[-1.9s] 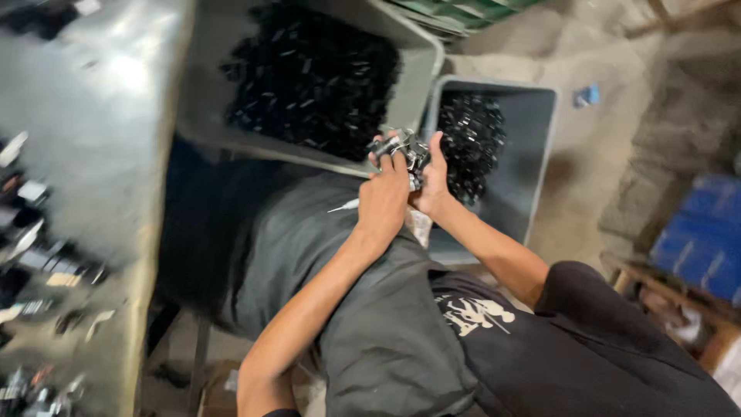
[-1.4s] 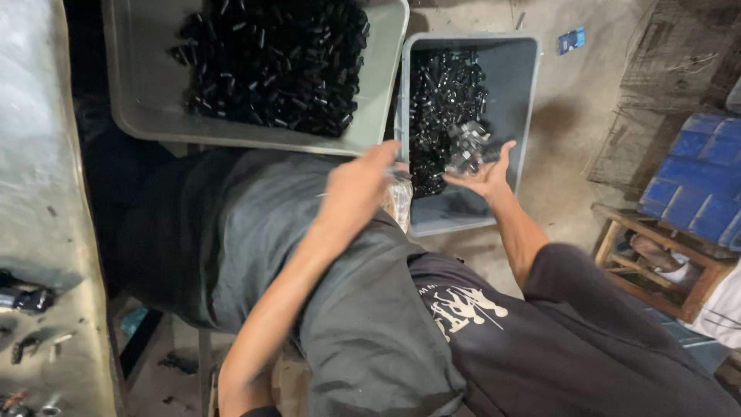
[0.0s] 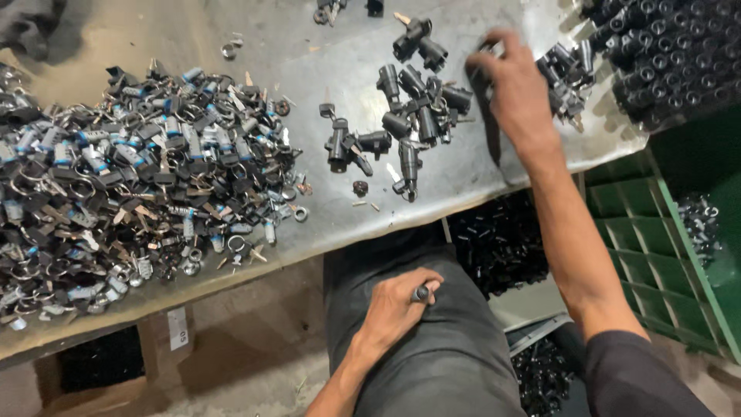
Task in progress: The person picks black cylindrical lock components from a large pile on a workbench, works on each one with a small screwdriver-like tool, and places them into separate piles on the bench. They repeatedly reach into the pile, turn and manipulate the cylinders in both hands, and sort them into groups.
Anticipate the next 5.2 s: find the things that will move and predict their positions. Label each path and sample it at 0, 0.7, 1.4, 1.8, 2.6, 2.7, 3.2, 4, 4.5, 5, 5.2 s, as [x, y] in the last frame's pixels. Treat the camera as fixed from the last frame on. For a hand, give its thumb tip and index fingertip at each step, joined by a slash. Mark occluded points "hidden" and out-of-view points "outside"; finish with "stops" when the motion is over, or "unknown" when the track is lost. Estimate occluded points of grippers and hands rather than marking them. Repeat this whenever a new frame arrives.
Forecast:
grey and teal screwdriver: [421, 294] [367, 284] [331, 276] [323, 315] [395, 330] [392, 328] [398, 357] [333, 308] [349, 304] [356, 314] [392, 314]
black cylindrical lock housing: [484, 64] [473, 208] [436, 287] [437, 302] [436, 301] [433, 299] [432, 309] [431, 316] [431, 318] [452, 332] [460, 337]
left hand: [433, 285]/[437, 278] [403, 265]/[408, 258] [303, 263]/[329, 260] [324, 323]/[357, 322] [423, 315]/[414, 301] [425, 321]/[416, 307] [421, 329]/[413, 316] [291, 316]/[367, 322] [318, 304]/[375, 320] [336, 309]/[385, 325] [399, 304]/[416, 323]
right hand: [488, 79]/[465, 55] [482, 211]/[464, 196] [420, 302]/[419, 278] [435, 322]/[419, 300] [428, 319]/[422, 299] [427, 318]/[421, 300] [418, 326]/[415, 313] [422, 328]/[410, 307] [424, 336]/[415, 311] [429, 331]/[423, 318] [440, 349]/[429, 339]

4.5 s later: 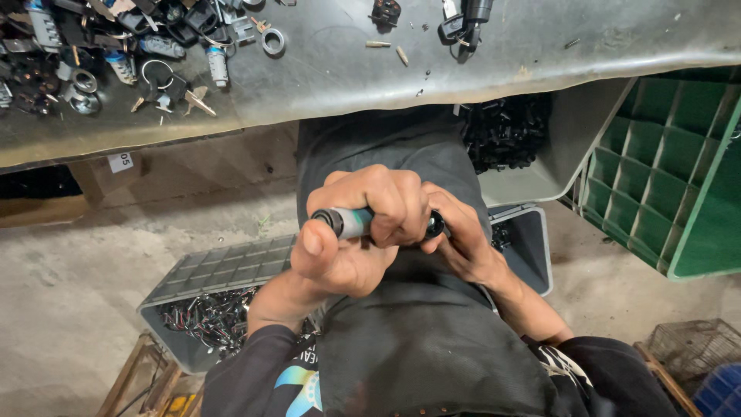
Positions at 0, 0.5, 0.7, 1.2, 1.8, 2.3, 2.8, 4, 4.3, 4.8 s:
grey and teal screwdriver: [346, 222] [355, 236] [400, 235] [346, 233] [369, 223] [388, 248] [408, 260] [422, 202] [413, 193] [435, 204]
black cylindrical lock housing: [433, 225] [448, 236] [453, 239] [463, 247] hidden hidden hidden hidden hidden hidden
left hand: [302, 231]/[376, 239] [331, 240]/[387, 245] [421, 236]/[425, 244] [305, 235]/[368, 253] [337, 219]/[399, 247] [408, 275]/[430, 255] [419, 251]/[427, 253] [417, 230]/[437, 241] [484, 316]/[371, 212] [423, 231]/[432, 240]
right hand: [421, 244]/[414, 211] [422, 230]/[417, 214] [425, 245]/[414, 230] [450, 261]/[439, 227] [457, 264]/[442, 235] [511, 237]/[447, 267] [502, 243]/[468, 262] [427, 265]/[438, 262] [425, 270]/[433, 264] [420, 277]/[425, 268]

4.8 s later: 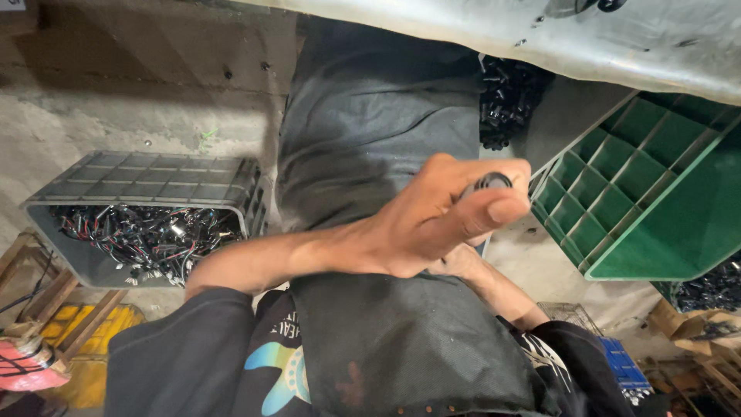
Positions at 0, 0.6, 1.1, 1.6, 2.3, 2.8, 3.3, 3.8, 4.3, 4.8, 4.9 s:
grey and teal screwdriver: [491, 185] [380, 246] [372, 217] [355, 138] outside [349, 89] [448, 107] [482, 100] [508, 74] [523, 45] [479, 139]
black cylindrical lock housing: hidden hidden hidden [520, 46] outside [503, 112] [538, 133] [552, 127] hidden hidden hidden
black lock cylinder with key: outside outside outside outside outside outside outside outside outside [683, 37] [652, 138]
left hand: [481, 216]/[463, 221] [441, 271]/[432, 256] [426, 271]/[396, 236] [403, 108]/[384, 85] outside [397, 53]/[395, 46] [502, 96]/[508, 84] [537, 101]/[541, 91] [558, 69]/[564, 54] [564, 58]/[557, 22] [541, 134]/[549, 100]
right hand: [404, 245]/[409, 236] [397, 241]/[400, 228] [402, 225]/[403, 199] [617, 50]/[519, 26] [704, 3]/outside [476, 115]/[503, 74] [523, 126]/[547, 110] [539, 110]/[574, 97] [551, 91]/[634, 85] [549, 163]/[569, 131] [561, 188]/[584, 132]

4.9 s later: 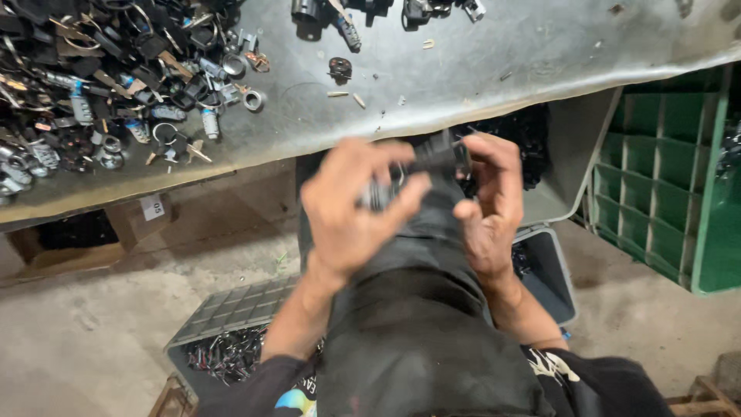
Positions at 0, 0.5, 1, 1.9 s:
grey and teal screwdriver: [373, 195] [293, 216] [282, 264] [314, 254]
black lock cylinder with key: [438, 156] [435, 207] [412, 237] [410, 240]
left hand: [423, 175]/[403, 154] [257, 195]/[297, 199] [228, 284]/[331, 271] [276, 274]/[362, 257]
right hand: [457, 207]/[469, 160] [428, 220]/[430, 191] [422, 249]/[402, 226] [408, 254]/[394, 219]

